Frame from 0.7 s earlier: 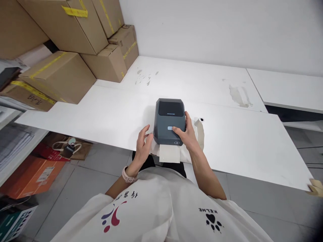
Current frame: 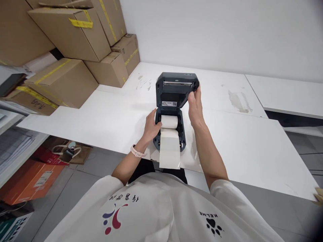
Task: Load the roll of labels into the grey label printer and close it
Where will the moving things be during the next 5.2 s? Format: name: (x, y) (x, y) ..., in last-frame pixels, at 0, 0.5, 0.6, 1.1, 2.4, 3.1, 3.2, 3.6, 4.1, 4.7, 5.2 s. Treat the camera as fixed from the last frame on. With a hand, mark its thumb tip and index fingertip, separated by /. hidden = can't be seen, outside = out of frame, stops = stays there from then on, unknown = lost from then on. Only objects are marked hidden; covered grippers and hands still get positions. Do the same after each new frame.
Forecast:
large white label roll: (170, 122) (169, 122) (169, 122) (197, 113) (192, 113) stops
small white paper roll with dark core: (201, 126) (201, 126) (201, 126) hidden (171, 119) (169, 126) stops
left hand: (161, 122)/(156, 109) (159, 127)/(157, 113) (159, 128)/(157, 114) (159, 127)/(156, 113) (159, 127)/(157, 114) (165, 125)/(158, 112) (166, 125)/(157, 113) (166, 125)/(158, 112) (165, 126)/(158, 112) (163, 127)/(158, 112) (167, 134)/(156, 120)
right hand: (191, 93)/(197, 79) (167, 119)/(166, 109) (164, 128)/(162, 116) (194, 122)/(188, 104) (171, 123)/(166, 117) (169, 149)/(166, 139) (167, 154)/(165, 140) (164, 156)/(163, 142) (157, 159)/(159, 141) (160, 156)/(159, 141) (186, 125)/(189, 106)

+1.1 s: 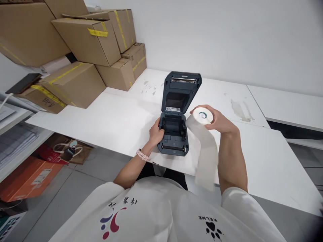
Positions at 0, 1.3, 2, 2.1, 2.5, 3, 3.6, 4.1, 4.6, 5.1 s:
grey label printer with hinged lid: (176, 118) (176, 118) (176, 118) (176, 118) (176, 118) (176, 118) (176, 118) (176, 118) (175, 125) (174, 131)
small white paper roll with dark core: hidden (175, 123) (172, 130) (172, 130) (172, 130) (172, 130) (172, 130) (172, 130) (172, 130) hidden
left hand: (163, 131)/(161, 117) (163, 131)/(161, 117) (169, 129)/(162, 116) (170, 129)/(162, 116) (170, 129)/(163, 116) (169, 130)/(162, 116) (167, 130)/(163, 116) (171, 137)/(160, 124) (159, 144)/(156, 133) (169, 139)/(163, 129)
right hand: (198, 127)/(193, 110) (175, 127)/(170, 121) (172, 153)/(169, 143) (170, 157)/(168, 144) (167, 159)/(166, 145) (160, 162)/(162, 144) (163, 159)/(163, 144) (191, 129)/(194, 112) (218, 106)/(194, 98) (183, 139)/(176, 132)

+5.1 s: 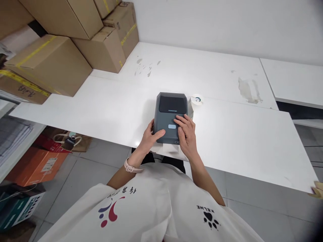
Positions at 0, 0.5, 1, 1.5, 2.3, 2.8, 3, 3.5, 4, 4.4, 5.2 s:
grey label printer with hinged lid: (172, 118) (171, 118) (172, 117) (174, 117) (173, 103) stops
large white label roll: (196, 102) (196, 102) (196, 102) (196, 102) (196, 102) (196, 102) (196, 102) (197, 103) (182, 108) (170, 113) (170, 113)
small white paper roll with dark core: hidden hidden hidden hidden (169, 115) (207, 122) (207, 118) (200, 117) stops
left hand: (165, 128)/(159, 117) (165, 146)/(165, 157) (170, 147)/(166, 158) (145, 127)/(147, 132) (158, 118)/(155, 101) (158, 118)/(158, 102) (157, 118)/(157, 103) (157, 118)/(157, 102) (157, 118)/(157, 103) (158, 119)/(157, 103) (161, 115)/(158, 104)
right hand: (180, 128)/(173, 120) (181, 128)/(175, 126) (174, 132)/(171, 127) (182, 134)/(196, 112) (168, 114)/(166, 115) (204, 126)/(203, 118) (206, 123)/(208, 115) (195, 109)/(201, 94) unknown

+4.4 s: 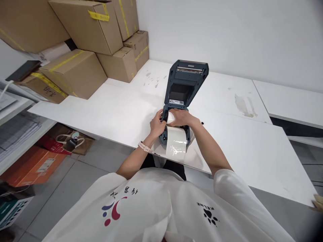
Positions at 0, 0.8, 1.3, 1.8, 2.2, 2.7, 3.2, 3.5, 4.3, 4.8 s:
grey label printer with hinged lid: (178, 110) (178, 110) (178, 110) (179, 112) (177, 122) stops
left hand: (164, 123)/(164, 109) (167, 120)/(164, 110) (173, 135)/(163, 121) (173, 137)/(161, 122) (167, 139)/(156, 125) (171, 132)/(165, 123) (175, 153)/(168, 159) (174, 156)/(168, 161) (161, 134)/(159, 124) (158, 134)/(159, 126)
right hand: (169, 124)/(169, 113) (171, 141)/(168, 134) (197, 110)/(195, 105) (213, 89)/(202, 84) (188, 134)/(181, 126) (188, 135)/(181, 127) (187, 135)/(180, 128) (182, 136)/(177, 130) (191, 140)/(194, 127) (196, 140)/(194, 130)

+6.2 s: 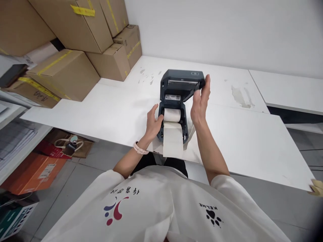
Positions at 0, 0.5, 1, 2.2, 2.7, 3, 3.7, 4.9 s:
large white label roll: (172, 116) (172, 116) (182, 112) (192, 106) stops
small white paper roll with dark core: (200, 118) (200, 118) (200, 118) (200, 118) (204, 123) (204, 116) (168, 117) (172, 119)
left hand: (163, 114)/(159, 104) (163, 120)/(162, 108) (163, 120)/(162, 108) (163, 121)/(161, 108) (163, 121)/(161, 108) (163, 120)/(161, 108) (164, 120)/(161, 108) (169, 118)/(161, 108)
right hand: (197, 94)/(209, 74) (172, 103)/(172, 97) (180, 120)/(176, 103) (201, 127)/(199, 120) (203, 125)/(207, 123) (209, 116)/(202, 115) (169, 117)/(166, 112) (182, 132)/(178, 114)

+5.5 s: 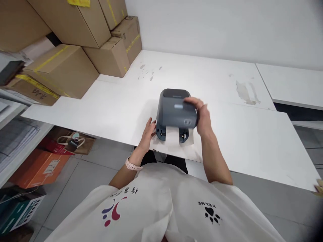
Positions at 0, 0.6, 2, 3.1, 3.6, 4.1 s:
grey label printer with hinged lid: (175, 116) (174, 118) (175, 116) (175, 102) stops
small white paper roll with dark core: hidden hidden hidden (176, 121) (205, 119) (202, 119)
left hand: (155, 123)/(152, 116) (165, 124)/(162, 114) (151, 123)/(157, 114) (162, 117)/(162, 101) stops
right hand: (199, 104)/(185, 96) (180, 127)/(191, 114) (200, 120)/(196, 109) (177, 124)/(170, 118) (204, 122)/(202, 117) (194, 111)/(194, 96)

